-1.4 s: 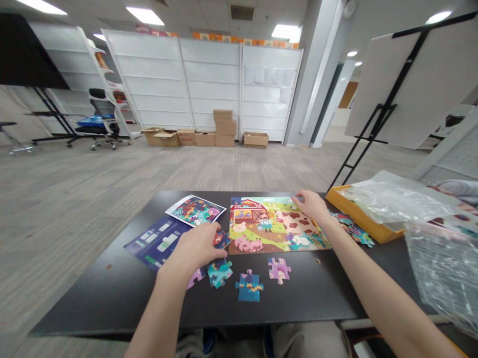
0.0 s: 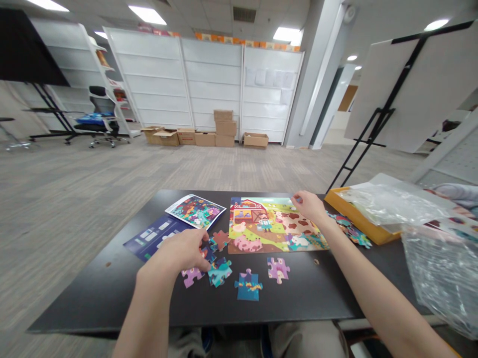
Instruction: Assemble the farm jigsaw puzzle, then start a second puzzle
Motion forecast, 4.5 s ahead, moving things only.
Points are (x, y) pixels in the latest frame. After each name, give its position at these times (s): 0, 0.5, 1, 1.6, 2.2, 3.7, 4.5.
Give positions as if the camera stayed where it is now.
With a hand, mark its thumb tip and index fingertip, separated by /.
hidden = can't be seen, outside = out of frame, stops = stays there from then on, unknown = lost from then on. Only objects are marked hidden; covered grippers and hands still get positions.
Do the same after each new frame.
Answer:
red and teal jigsaw piece: hidden hidden (341, 216) (342, 219) (346, 216) (338, 267) (309, 279)
left hand: (206, 268)/(207, 244) (238, 238)/(232, 238) (243, 228)/(238, 229) (242, 229)/(239, 229) (237, 231)/(234, 231) (245, 225)/(242, 226) (244, 229)/(241, 230)
right hand: (293, 198)/(294, 201) (290, 198)/(289, 198) (341, 214)/(337, 213) (337, 222)/(338, 220) (334, 216)/(341, 215) (346, 277)/(335, 266) (353, 225)/(347, 224)

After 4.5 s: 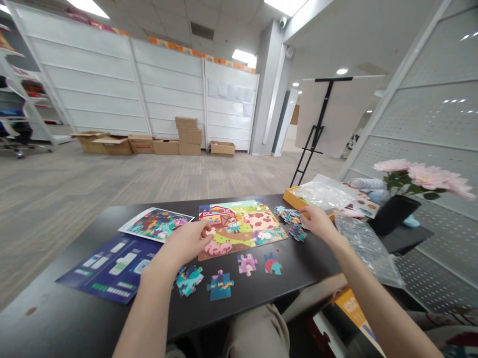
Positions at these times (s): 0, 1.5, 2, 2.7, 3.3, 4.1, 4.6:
light blue leafy corner jigsaw piece: (302, 215) (224, 232) (217, 232) (212, 246) (208, 249) stops
left hand: (213, 233)/(211, 235) (228, 231)/(227, 219) (217, 231)/(219, 224) (207, 244)/(208, 244) (206, 259)/(206, 246) (203, 259)/(203, 246) (210, 235)/(206, 232)
right hand: (303, 215)/(299, 215) (226, 245)/(207, 219) (224, 230)/(221, 223) (219, 246)/(218, 244) (226, 244)/(224, 243) (225, 244)/(224, 244) (267, 199)/(266, 199)

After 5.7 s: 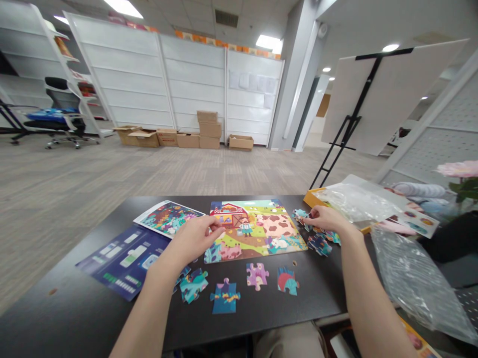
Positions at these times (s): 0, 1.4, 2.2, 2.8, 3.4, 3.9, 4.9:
light blue leafy edge jigsaw piece: (302, 215) (285, 220) (229, 253) (229, 253) (233, 252) stops
left hand: (222, 228)/(219, 232) (213, 242)/(211, 248) (211, 250)/(212, 252) (220, 247)/(213, 248) (227, 261)/(226, 245) (226, 260)/(226, 244) (227, 268)/(227, 249)
right hand: (302, 219)/(312, 219) (287, 214)/(289, 218) (232, 244)/(240, 247) (235, 240)/(245, 243) (254, 214)/(261, 223) (252, 220)/(256, 226) (250, 222)/(256, 229)

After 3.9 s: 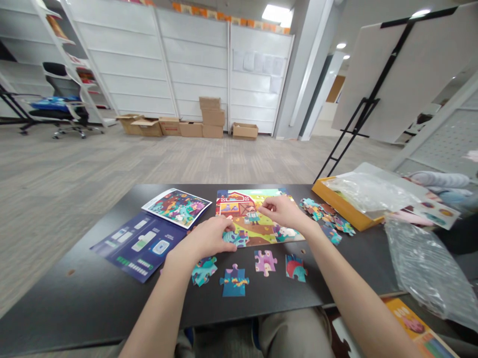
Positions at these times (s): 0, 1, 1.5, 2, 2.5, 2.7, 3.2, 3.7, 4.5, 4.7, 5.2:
dark blue jigsaw piece with gold streak: (235, 281) (235, 281) (235, 281) (244, 283) (242, 240) (246, 230) (282, 197) (280, 198) (279, 199) stops
left hand: (234, 247)/(233, 231) (235, 254)/(235, 237) (228, 306)/(231, 272) (235, 295)/(238, 274) (240, 251)/(238, 237) (243, 241)/(240, 227) (245, 224)/(239, 214) (242, 227)/(235, 218) (245, 228)/(243, 222) (244, 229)/(242, 222) (242, 229)/(240, 225)
right hand: (259, 209)/(264, 214) (257, 210)/(263, 217) (258, 209)/(264, 216) (254, 214)/(260, 220) (256, 235)/(261, 240) (254, 233)/(258, 236) (287, 199)/(289, 206) (286, 199)/(285, 200) (276, 202)/(284, 201) (275, 202)/(283, 199) (281, 207)/(281, 201)

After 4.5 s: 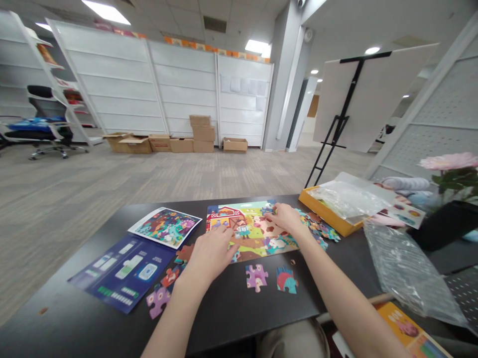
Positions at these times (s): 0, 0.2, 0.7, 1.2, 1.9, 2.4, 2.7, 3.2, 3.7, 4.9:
dark multicolored jigsaw piece: hidden hidden hidden hidden (321, 222) (305, 213) (284, 218) (293, 230) (292, 233) (292, 236)
left hand: (236, 243)/(234, 237) (235, 244)/(233, 237) (233, 245)/(231, 240) (232, 242)/(230, 239) (223, 243)/(222, 240) (225, 246)/(221, 248) (228, 245)/(223, 251) (247, 246)/(244, 248) (273, 263)/(271, 254) (272, 263)/(270, 254)
right hand: (266, 214)/(274, 212) (265, 215)/(272, 211) (271, 219)/(270, 212) (322, 218)/(316, 217) (323, 230)/(320, 223) (302, 215)/(305, 216) (279, 212)/(284, 212) (290, 224)/(293, 223) (287, 228)/(288, 223) (300, 218)/(307, 216)

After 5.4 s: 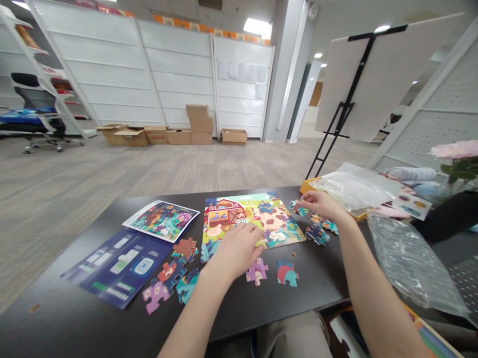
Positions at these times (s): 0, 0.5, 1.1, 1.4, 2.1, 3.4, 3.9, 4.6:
teal and orange jigsaw piece: (300, 210) (278, 219) (276, 219) (273, 220) (248, 224) (243, 245) stops
left hand: (263, 246)/(263, 240) (262, 248)/(265, 241) (269, 258)/(269, 249) (264, 247)/(264, 241) (239, 234)/(242, 213) (237, 254)/(238, 239) stops
right hand: (296, 204)/(300, 205) (279, 217)/(281, 216) (279, 216)/(281, 214) (275, 217)/(278, 214) (252, 219)/(254, 215) (244, 241)/(247, 239) (256, 217)/(260, 220) (317, 208)/(318, 212)

